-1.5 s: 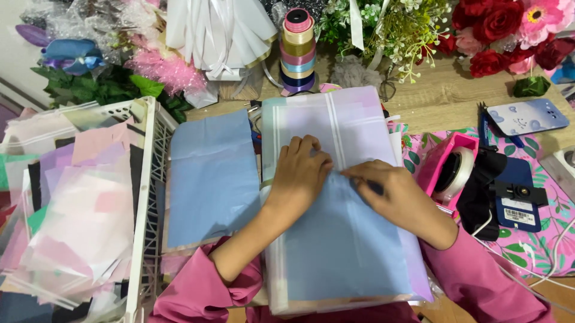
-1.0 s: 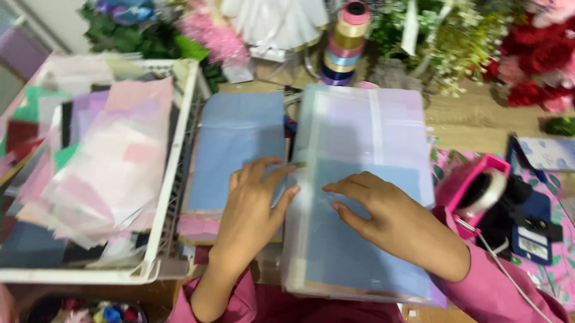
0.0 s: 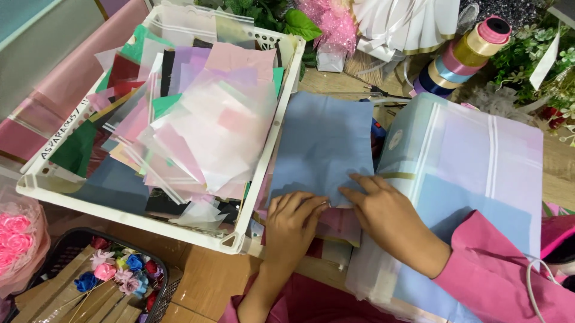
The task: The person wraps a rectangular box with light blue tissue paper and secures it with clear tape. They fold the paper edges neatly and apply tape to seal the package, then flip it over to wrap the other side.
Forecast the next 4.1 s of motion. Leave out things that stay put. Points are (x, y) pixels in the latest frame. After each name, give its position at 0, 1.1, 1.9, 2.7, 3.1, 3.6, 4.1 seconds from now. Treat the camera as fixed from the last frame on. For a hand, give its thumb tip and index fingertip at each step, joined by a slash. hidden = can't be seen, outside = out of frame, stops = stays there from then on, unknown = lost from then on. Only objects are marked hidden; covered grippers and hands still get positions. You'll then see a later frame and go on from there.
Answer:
light blue paper sheet with gold border: (323, 151) (494, 185) (470, 200) (461, 211) (454, 208) stops
left hand: (324, 206)/(325, 200) (416, 243)/(475, 231) (432, 218)/(409, 192) (468, 213)/(465, 152) (468, 210)/(468, 150) (470, 220)/(467, 150) (452, 203)/(465, 159)
right hand: (356, 206)/(341, 188) outside/(565, 259) (534, 249)/(558, 216) (536, 228)/(556, 196) (504, 205)/(525, 167) (500, 204)/(523, 164) (500, 203)/(497, 177)

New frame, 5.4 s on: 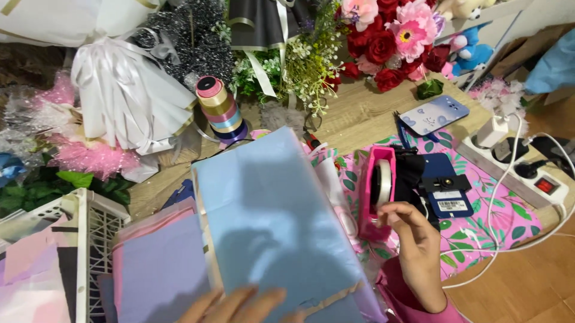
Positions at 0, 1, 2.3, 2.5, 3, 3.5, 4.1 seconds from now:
piece of clear tape: hidden hidden (377, 227) (377, 228) (375, 233) (397, 235) (355, 257)
left hand: (294, 302)/(306, 287) (365, 232)/(358, 228) (359, 226)/(359, 227) (360, 228)/(360, 227) (363, 225)/(359, 223) (381, 223)/(394, 197) (351, 257)/(354, 264)
right hand: (392, 214)/(380, 212) (383, 213)/(378, 217) (380, 228)/(378, 248) (380, 229)/(377, 246) (379, 237)/(371, 247) (414, 248)/(399, 248) (358, 258)/(359, 261)

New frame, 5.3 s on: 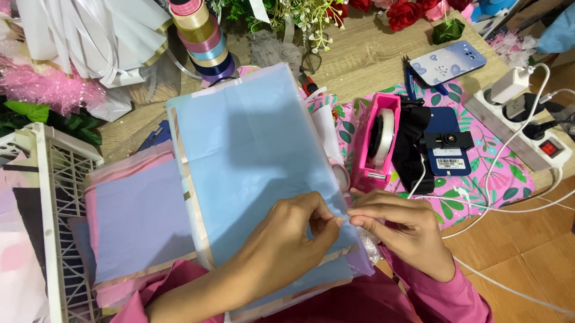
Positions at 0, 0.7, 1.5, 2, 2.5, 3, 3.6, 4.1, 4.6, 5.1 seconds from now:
piece of clear tape: hidden hidden hidden hidden hidden hidden hidden hidden (382, 170) (376, 188)
left hand: (338, 220)/(329, 235) (339, 216)/(330, 231) (343, 218)/(331, 227) (339, 217)/(329, 230) (337, 218)/(330, 231) (338, 217)/(326, 224) (384, 199)/(366, 195) (360, 185)/(355, 172) (363, 185)/(355, 170) (376, 183)/(357, 171)
right hand: (354, 224)/(347, 213) (349, 212)/(356, 217) (349, 209)/(360, 218) (347, 210)/(358, 218) (341, 213)/(354, 219) (346, 216)/(358, 212) (396, 177)/(392, 174) (377, 164)/(376, 171) (384, 169)/(380, 180) (376, 189)/(373, 202)

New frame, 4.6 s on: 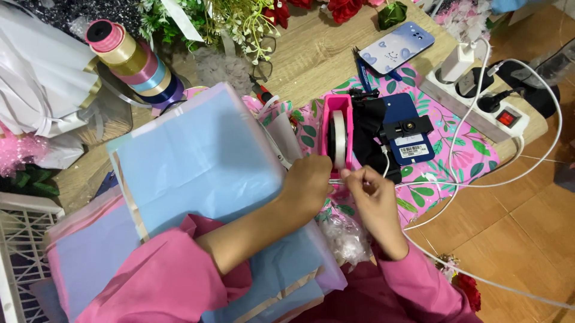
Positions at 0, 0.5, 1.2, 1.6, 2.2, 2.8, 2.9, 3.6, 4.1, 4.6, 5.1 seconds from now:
piece of clear tape: (343, 174) (341, 193) (339, 192) (340, 200) (349, 212) (284, 176) (276, 166) (250, 134) (246, 131) (251, 130) (253, 131)
left hand: (331, 189)/(322, 175) (342, 186)/(323, 175) (346, 188)/(324, 179) (340, 188)/(323, 177) (347, 202)/(344, 206) (275, 175)/(276, 175) (267, 166)/(268, 165) (242, 138)/(243, 136) (237, 139)/(239, 143) (240, 139)/(242, 142) (246, 138)/(229, 136)
right hand: (345, 172)/(344, 184) (341, 194)/(340, 208) (341, 193)/(345, 206) (343, 199)/(346, 209) (349, 216)/(335, 209) (291, 182)/(292, 180) (288, 168)/(286, 167) (256, 129)/(257, 130) (252, 126)/(254, 129) (254, 126)/(258, 129) (258, 129)/(265, 123)

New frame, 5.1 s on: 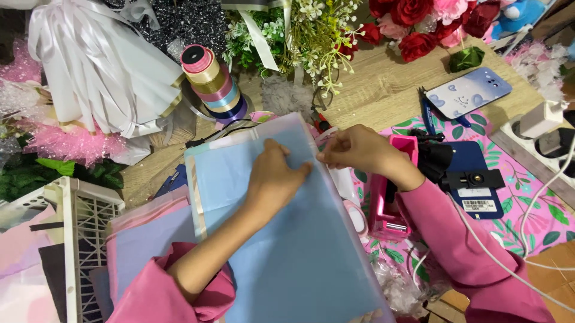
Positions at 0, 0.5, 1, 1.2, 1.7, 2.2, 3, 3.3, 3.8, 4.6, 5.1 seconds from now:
piece of clear tape: hidden hidden hidden hidden (398, 233) (394, 235) (391, 242) (411, 255) outside outside outside
left hand: (309, 168)/(291, 163) (303, 177)/(297, 179) (382, 237)/(379, 218) (377, 229)/(374, 215) (378, 228)/(372, 216) (378, 231)/(370, 216) (377, 232)/(369, 218) (388, 244)/(389, 206) outside outside outside
right hand: (321, 160)/(326, 154) (396, 193)/(391, 183) (401, 218)/(400, 222) (393, 216)/(389, 220) (396, 231)/(388, 244) (394, 233)/(381, 250) (389, 240)/(383, 258) (421, 254)/(404, 268) outside outside outside

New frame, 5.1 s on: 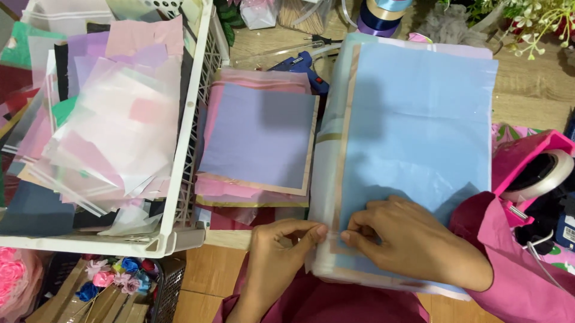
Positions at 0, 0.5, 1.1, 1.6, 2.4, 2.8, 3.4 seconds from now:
piece of clear tape: hidden hidden hidden hidden (514, 201) (542, 208) (514, 219)
left hand: (325, 229)/(326, 231) (321, 227)/(322, 229) (318, 227)/(306, 225) (436, 247)/(421, 233) (483, 211)/(474, 203) (495, 213)/(479, 206) (482, 203)/(481, 200)
right hand: (343, 235)/(362, 249) (339, 232)/(365, 245) (365, 245)/(377, 248) (505, 268)/(515, 275) (517, 204)/(507, 207) (547, 207)/(531, 213) (515, 227)/(491, 244)

